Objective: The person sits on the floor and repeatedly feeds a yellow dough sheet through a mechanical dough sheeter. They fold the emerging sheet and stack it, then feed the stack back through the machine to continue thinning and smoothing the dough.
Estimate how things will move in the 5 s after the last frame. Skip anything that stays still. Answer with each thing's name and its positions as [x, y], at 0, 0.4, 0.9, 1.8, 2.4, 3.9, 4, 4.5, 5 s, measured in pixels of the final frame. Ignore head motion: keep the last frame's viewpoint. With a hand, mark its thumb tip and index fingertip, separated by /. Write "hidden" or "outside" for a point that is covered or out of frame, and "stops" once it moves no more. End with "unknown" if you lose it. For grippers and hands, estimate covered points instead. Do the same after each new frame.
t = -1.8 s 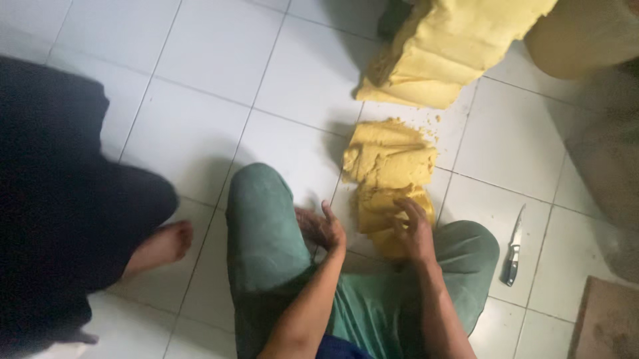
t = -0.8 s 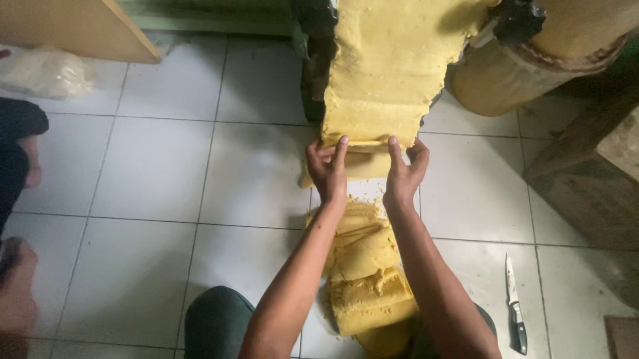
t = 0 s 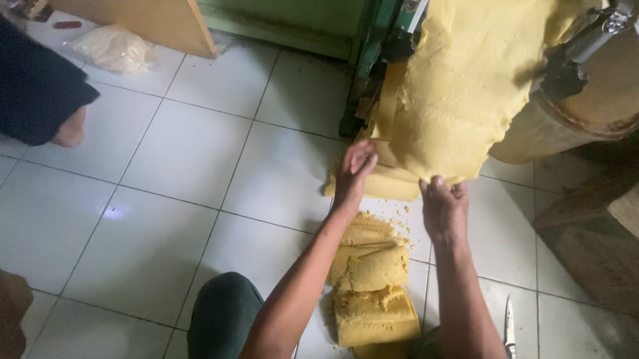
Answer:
long yellow dough sheet: [459, 95] [429, 111] [409, 134] [382, 214] stops
pile of folded yellow dough pieces: [371, 281] [371, 281] [371, 281] [364, 294] [366, 299] [367, 286] [367, 277] [363, 266] [360, 271]
left hand: [377, 158]/[369, 141] [396, 119]/[388, 100] [356, 196]/[355, 179] [350, 336]/[349, 319] [330, 278]/[321, 255] [323, 268]/[335, 267] [315, 247]/[326, 248] outside [349, 326]/[351, 307]
right hand: [438, 177]/[448, 163] [458, 137]/[469, 127] [401, 207]/[411, 201] [387, 291]/[398, 267] [381, 274]/[394, 243] [392, 317]/[388, 292] [402, 288]/[395, 271] [391, 254]/[403, 230] [366, 309]/[368, 258]

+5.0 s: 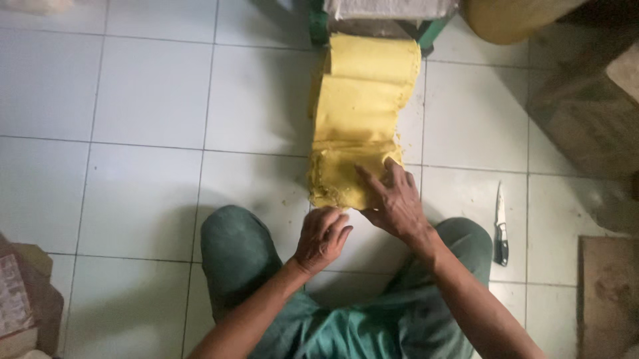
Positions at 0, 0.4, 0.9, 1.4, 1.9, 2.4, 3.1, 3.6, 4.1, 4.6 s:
long yellow dough sheet: [364, 95] [364, 95] [357, 89] [360, 85] [363, 87] [359, 77] [379, 68] [372, 75] [370, 80] [369, 75]
left hand: [350, 229]/[348, 212] [356, 181]/[347, 153] [360, 176]/[355, 150] [364, 165]/[359, 138] [372, 179]/[373, 153] [375, 154]/[378, 142] [360, 7]/outside outside outside [362, 135]/[356, 117]
right hand: [363, 211]/[358, 163] [376, 162]/[381, 156] [373, 64]/[377, 43] [378, 97]/[378, 84] [369, 55]/[367, 45] [409, 64]/[403, 50] [372, 112]/[371, 90] [362, 136]/[354, 116] [361, 138]/[353, 123] [363, 137]/[369, 115]

